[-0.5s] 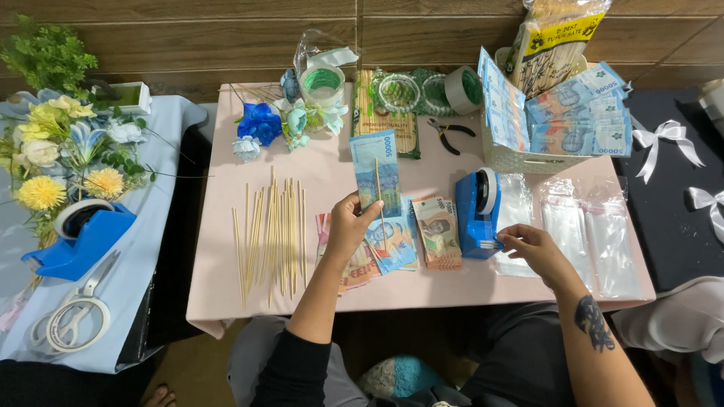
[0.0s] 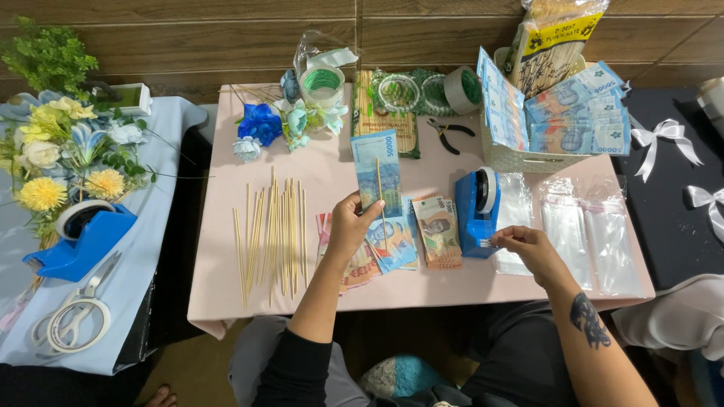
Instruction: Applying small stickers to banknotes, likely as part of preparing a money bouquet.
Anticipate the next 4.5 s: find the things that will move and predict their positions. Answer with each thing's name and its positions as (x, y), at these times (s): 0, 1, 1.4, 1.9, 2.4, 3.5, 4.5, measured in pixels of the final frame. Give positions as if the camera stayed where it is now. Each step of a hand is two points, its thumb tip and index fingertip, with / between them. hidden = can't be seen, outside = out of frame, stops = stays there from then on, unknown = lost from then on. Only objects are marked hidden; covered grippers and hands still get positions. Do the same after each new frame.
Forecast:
blue banknote with wooden skewer: (378, 173) (382, 173) (382, 172) (390, 176) (418, 190) (422, 197) (442, 183)
small piece of clear tape: (488, 241) (491, 246) (486, 249) (448, 205) hidden hidden hidden
left hand: (381, 205)/(377, 204) (386, 206)/(380, 208) (385, 205)/(380, 205) (387, 210)/(382, 211) (408, 219)/(397, 210) (416, 220)/(412, 229) (424, 232)/(424, 217)
right hand: (492, 241)/(491, 240) (490, 248)/(493, 251) (491, 253)/(487, 257) (447, 212)/(448, 211) (424, 195)/(430, 197) (418, 190)/(417, 190) (440, 173)/(447, 184)

